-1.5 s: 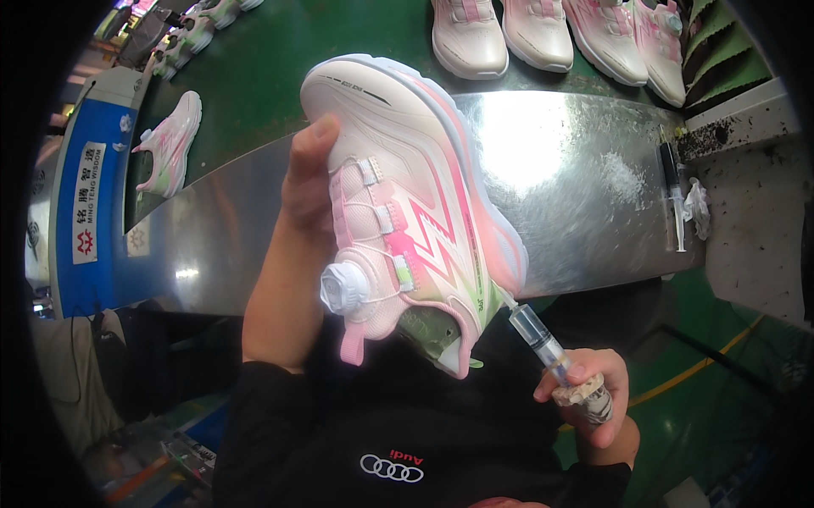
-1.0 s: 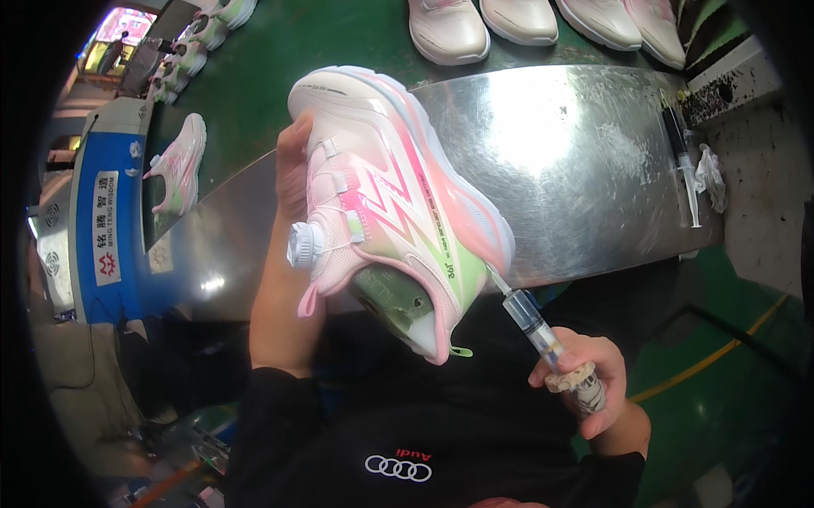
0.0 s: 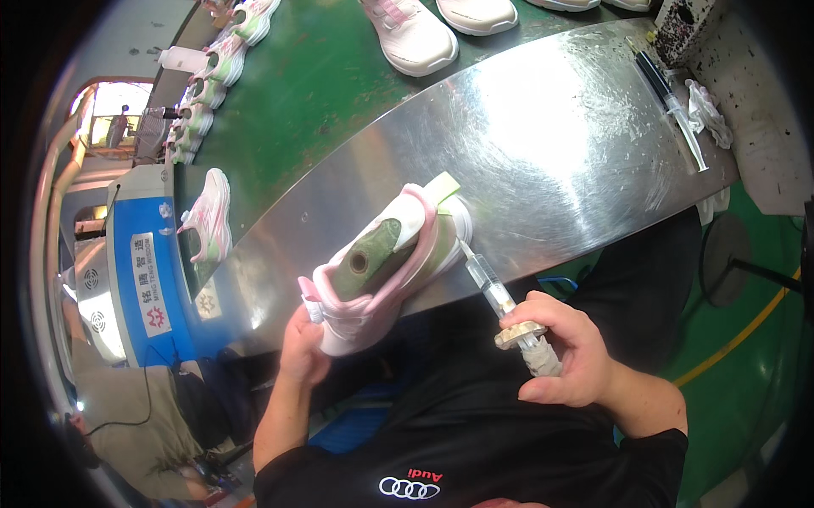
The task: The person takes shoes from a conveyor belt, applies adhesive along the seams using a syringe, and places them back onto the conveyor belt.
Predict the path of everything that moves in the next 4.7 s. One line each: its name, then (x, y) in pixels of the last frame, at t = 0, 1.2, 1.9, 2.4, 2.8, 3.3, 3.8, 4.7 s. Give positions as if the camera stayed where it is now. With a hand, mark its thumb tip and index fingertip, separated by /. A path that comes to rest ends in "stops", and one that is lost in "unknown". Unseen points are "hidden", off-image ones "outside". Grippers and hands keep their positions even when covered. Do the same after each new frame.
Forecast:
clear adhesive syringe with wrapped plunger: (509, 314) (609, 442) (612, 427) (598, 397) (596, 390) (647, 385) (577, 161) (588, 160)
pink and white sneaker: (385, 267) (445, 274) (472, 258) (471, 232) (475, 227) (461, 247) (369, 174) (342, 44)
left hand: (322, 328)/(337, 294) (512, 357)/(541, 310) (535, 322)/(555, 286) (544, 305)/(573, 269) (550, 304)/(577, 264) (512, 338)/(547, 291) (356, 277)/(380, 216) (198, 258)/(210, 254)
right hand: (513, 399)/(504, 325) outside/(596, 482) outside/(582, 467) (553, 447)/(567, 428) (558, 433)/(567, 421) (575, 438)/(612, 419) (552, 220)/(568, 163) (563, 213)/(586, 156)

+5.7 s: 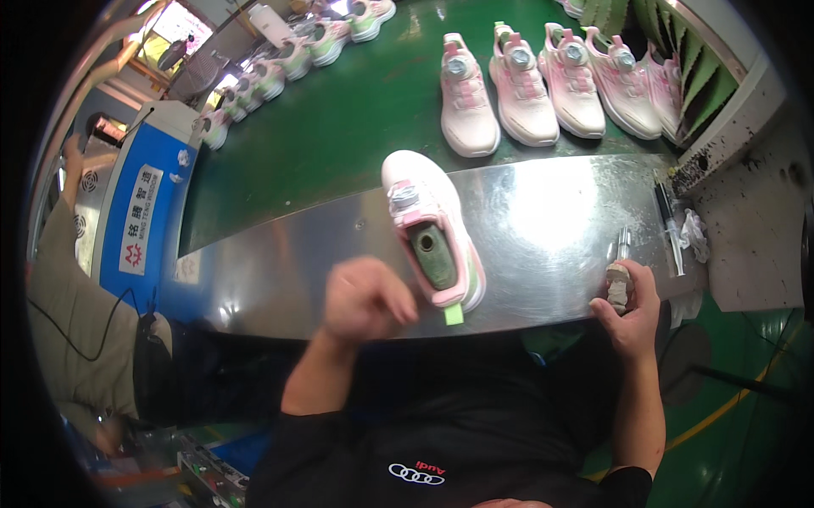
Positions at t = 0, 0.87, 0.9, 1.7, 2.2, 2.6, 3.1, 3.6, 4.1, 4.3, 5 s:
clear adhesive syringe with wrapped plunger: (621, 271) (635, 304) (635, 304) (535, 301) (543, 309) (555, 301) (551, 316) (552, 352) (552, 355) (552, 353) (529, 342)
pink and white sneaker: (432, 231) (453, 250) (451, 252) (451, 289) (442, 287) (434, 267) (429, 250) (434, 250) (435, 253) (435, 257) (402, 269)
left hand: (373, 278)/(391, 304) (410, 194)/(429, 157) (404, 201)/(423, 161) (431, 303)/(439, 216) (422, 295)/(430, 209) (409, 260)/(411, 182) (378, 204)/(417, 174) (370, 173)/(422, 169) (379, 167)/(419, 166) (380, 168)/(418, 168) (313, 254)/(335, 238)
right hand: (592, 302)/(614, 267) (640, 386)/(641, 292) (647, 395)/(640, 292) (666, 411)/(571, 307) (656, 449)/(567, 324) (634, 419)/(573, 309) (605, 392)/(558, 319) (597, 428)/(558, 361) (585, 427)/(557, 364) (579, 425)/(556, 364) (522, 406)/(526, 351)

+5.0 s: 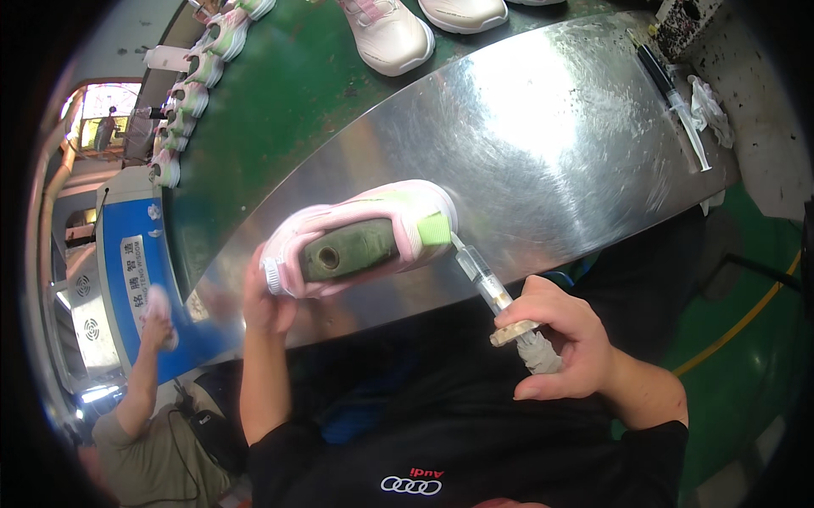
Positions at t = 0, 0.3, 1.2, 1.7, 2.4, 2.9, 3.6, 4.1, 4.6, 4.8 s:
clear adhesive syringe with wrapped plunger: (505, 309) (492, 316) (553, 443) (609, 448) (585, 410) (608, 420) (582, 175) (584, 177) (578, 177) (573, 183)
pink and white sneaker: (360, 239) (367, 264) (415, 286) (449, 265) (458, 237) (454, 241) (329, 38) stops
pink and white sneaker: hidden (195, 220) (195, 220) (195, 220) (195, 220) (195, 220) (195, 220) (207, 213) (199, 223) (218, 254)
left hand: (261, 262)/(280, 235) (297, 315)/(311, 282) (447, 386)/(486, 328) (509, 343)/(531, 307) (529, 312)/(566, 272) (521, 327)/(555, 287) (338, 134)/(359, 118) (191, 254)/(209, 247) (175, 239)/(186, 241) (191, 289)/(215, 294)
right hand: (510, 394)/(500, 324) (494, 401)/(485, 334) outside/(540, 469) outside/(586, 486) (546, 447)/(552, 438) (550, 452)/(571, 450) (558, 223)/(574, 172) (552, 228)/(575, 170) (549, 225)/(571, 173) (542, 229)/(565, 177)

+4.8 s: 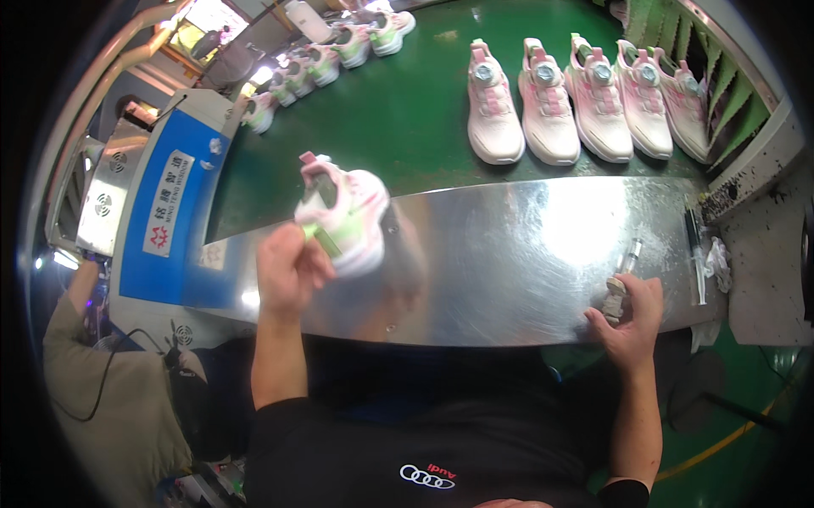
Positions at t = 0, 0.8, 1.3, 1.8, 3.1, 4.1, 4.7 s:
clear adhesive syringe with wrapped plunger: (622, 286) (651, 302) (655, 328) (596, 322) (604, 329) (586, 386) (586, 389)
pink and white sneaker: (341, 216) (462, 254) (496, 272) (474, 298) (473, 277) (484, 261) (487, 271)
left hand: (292, 228)/(312, 247) (423, 183)/(420, 200) (467, 228)/(489, 180) (474, 303)/(492, 221) (461, 270)/(468, 188) (423, 194)/(473, 187) (438, 178)/(473, 180)
right hand: (591, 310)/(619, 280) (633, 318)/(654, 282) (657, 432)/(659, 318) (699, 447)/(631, 329) (661, 445)/(621, 338) (607, 468)/(588, 396) (597, 463)/(588, 400)

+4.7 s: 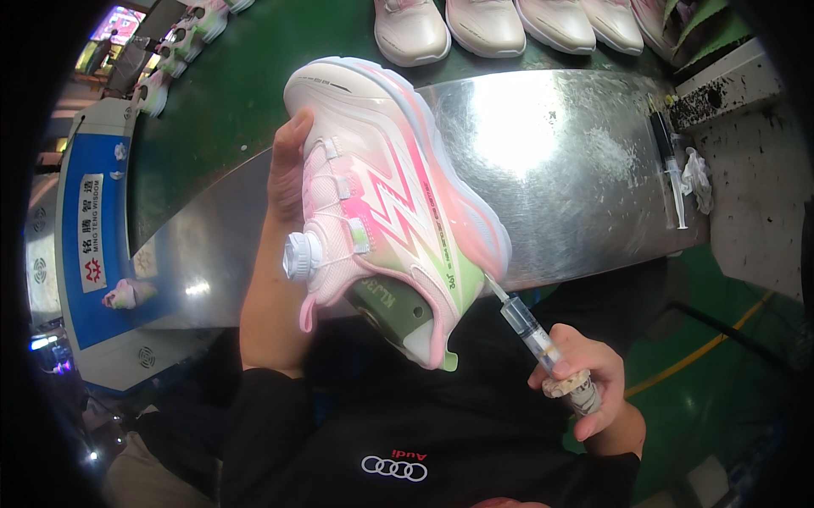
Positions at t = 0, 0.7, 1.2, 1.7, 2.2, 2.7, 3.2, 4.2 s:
clear adhesive syringe with wrapped plunger: (548, 353) (517, 321) (502, 333) (515, 397) (581, 456) (590, 449) (569, 425) (613, 395)
pink and white sneaker: (392, 213) (362, 226) (384, 263) (415, 278) (447, 283) (472, 276) (476, 253) (446, 273)
left hand: (302, 110)/(356, 100) (262, 229)/(279, 202) (310, 348)/(332, 289) (403, 391)/(435, 320) (477, 374)/(512, 323) (516, 350)/(543, 304) (532, 328)/(550, 303) (473, 353)/(515, 320)
right hand: (572, 444)/(552, 368) (508, 400)/(510, 334) (487, 415)/(494, 350) (506, 474)/(508, 412) outside/(570, 487) outside/(566, 482) (525, 460)/(541, 449) (551, 422)/(586, 415)

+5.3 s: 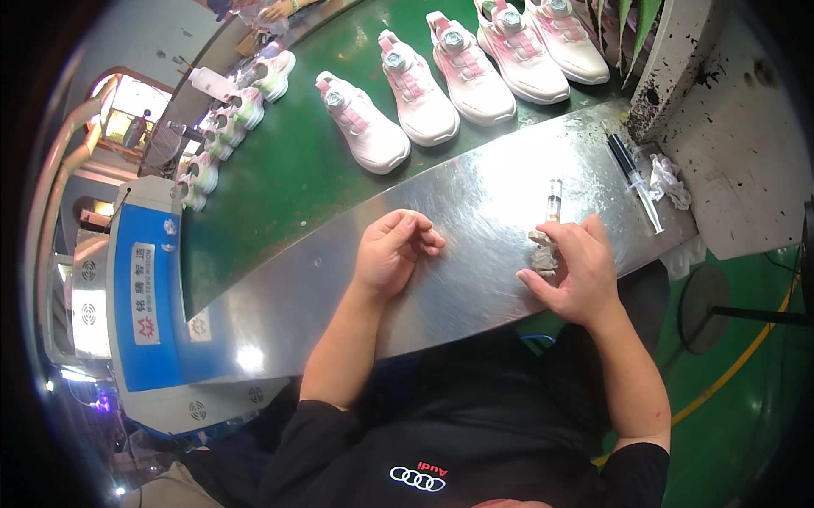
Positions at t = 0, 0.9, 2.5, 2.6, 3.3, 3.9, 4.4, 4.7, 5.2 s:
clear adhesive syringe with wrapped plunger: (548, 232) (535, 241) (585, 247) (583, 245) (575, 246) (564, 252) (599, 274) (578, 292) (581, 322)
pink and white sneaker: hidden hidden (206, 255) (206, 255) (218, 250) (282, 270) (384, 271) (385, 266) (389, 293)
left hand: (407, 216)/(423, 224) (401, 228)/(408, 229) (228, 254)/(242, 255) (220, 264)/(234, 264) (196, 283)/(203, 284) (225, 310)/(248, 309) (300, 227)/(313, 229) (342, 196)/(352, 204) (319, 237)/(356, 199)
right hand: (530, 271)/(542, 230) (518, 273)/(533, 231) (562, 280)/(576, 237) (563, 279)/(578, 236) (557, 284)/(573, 242) (542, 289)/(564, 247) (573, 308)/(594, 254) (558, 325)/(575, 271) (579, 400)/(585, 301)

